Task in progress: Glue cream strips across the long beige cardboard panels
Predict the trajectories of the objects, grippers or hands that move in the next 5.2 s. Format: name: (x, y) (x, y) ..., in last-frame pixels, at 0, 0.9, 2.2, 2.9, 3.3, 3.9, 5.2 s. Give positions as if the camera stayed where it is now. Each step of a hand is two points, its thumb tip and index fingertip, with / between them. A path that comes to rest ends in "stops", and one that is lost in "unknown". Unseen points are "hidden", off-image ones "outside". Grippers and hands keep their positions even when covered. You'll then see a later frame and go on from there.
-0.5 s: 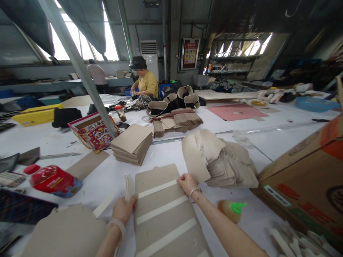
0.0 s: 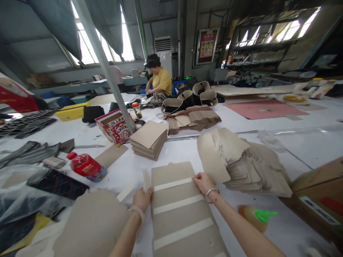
bundle of narrow cream strips: (146, 183) (158, 181) (145, 190) (145, 169) (147, 164) stops
narrow cream strip: hidden hidden (156, 193) (171, 171) (170, 167) stops
left hand: (151, 188)/(151, 197) (155, 191)/(158, 191) (156, 193)/(152, 203) (155, 173)/(152, 177) (153, 169)/(151, 174) stops
right hand: (194, 178)/(196, 182) (191, 185)/(179, 184) (162, 201)/(160, 191) (189, 168)/(192, 169) (187, 163)/(190, 164) stops

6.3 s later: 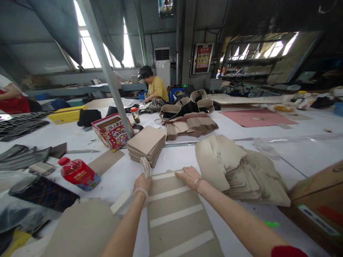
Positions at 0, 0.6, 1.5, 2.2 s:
bundle of narrow cream strips: (146, 170) (142, 176) hidden hidden
left hand: (150, 179)/(147, 179) (154, 177)/(152, 187) unknown
right hand: (185, 178)/(176, 175) (162, 195)/(162, 182) unknown

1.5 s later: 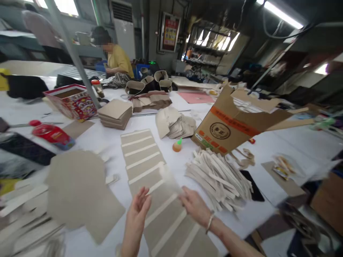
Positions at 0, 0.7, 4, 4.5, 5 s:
left hand: (147, 199)/(143, 190) outside/(165, 256) (55, 234)/(54, 226) (44, 225)/(38, 223) unknown
right hand: (181, 195)/(181, 199) (207, 214)/(201, 209) unknown

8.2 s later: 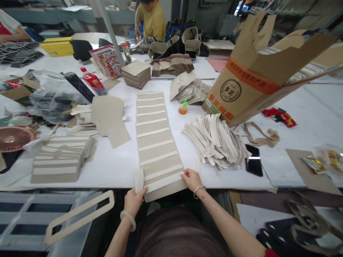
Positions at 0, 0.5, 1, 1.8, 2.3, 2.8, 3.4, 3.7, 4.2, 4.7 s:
bundle of wide cream strips: (139, 186) (139, 185) (140, 184) (140, 185) (140, 188) (140, 183) (140, 182) (140, 181) (141, 180) (143, 180)
left hand: (146, 187)/(144, 195) (146, 187)/(144, 195) (145, 187)/(144, 191) (145, 189)/(143, 190) (144, 191)/(144, 193) (144, 186)/(143, 188) stops

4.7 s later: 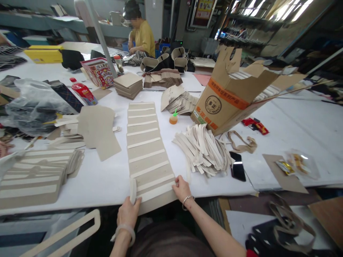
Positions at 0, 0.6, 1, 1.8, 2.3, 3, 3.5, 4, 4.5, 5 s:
wide cream strip: (157, 192) (158, 190) (158, 191) (159, 192) (159, 192) (156, 193) (155, 193) (152, 193) (150, 184) (150, 184)
left hand: (139, 198)/(135, 204) (140, 197)/(135, 204) (140, 197)/(135, 203) (140, 196)/(135, 203) (140, 197)/(136, 202) (138, 197)/(136, 201) (137, 198)/(134, 201) (134, 199)/(135, 201) (137, 203)/(140, 204) (136, 192)/(133, 191)
right hand: (176, 186)/(176, 183) (175, 184)/(176, 185) (176, 184)/(176, 185) (177, 185)/(176, 185) (175, 184)/(176, 184) (175, 184)/(176, 185) (173, 185)/(174, 185) (173, 187)/(172, 185) (146, 197)/(146, 181) (172, 183)/(171, 173)

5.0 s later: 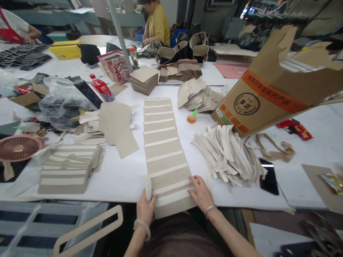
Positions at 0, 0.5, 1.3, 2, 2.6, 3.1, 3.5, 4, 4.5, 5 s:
bundle of wide cream strips: (148, 191) (157, 192) (168, 197) (172, 202) (171, 201) (173, 198) (174, 197) (171, 197) (172, 197) (163, 196)
left hand: (155, 194)/(152, 192) (162, 196)/(163, 192) (175, 203)/(176, 201) (179, 209)/(180, 207) (178, 206)/(180, 210) (179, 205)/(181, 203) (179, 206)/(180, 205) (176, 201)/(179, 199) (175, 197)/(181, 204) (169, 202)/(171, 206)
right hand: (192, 189)/(190, 177) (177, 189)/(174, 175) (176, 201)/(171, 186) (180, 206)/(175, 196) (179, 198)/(181, 190) (179, 197)/(176, 188) (177, 197)/(178, 189) (178, 199)/(177, 191) (181, 200)/(178, 185) (184, 201)/(182, 201)

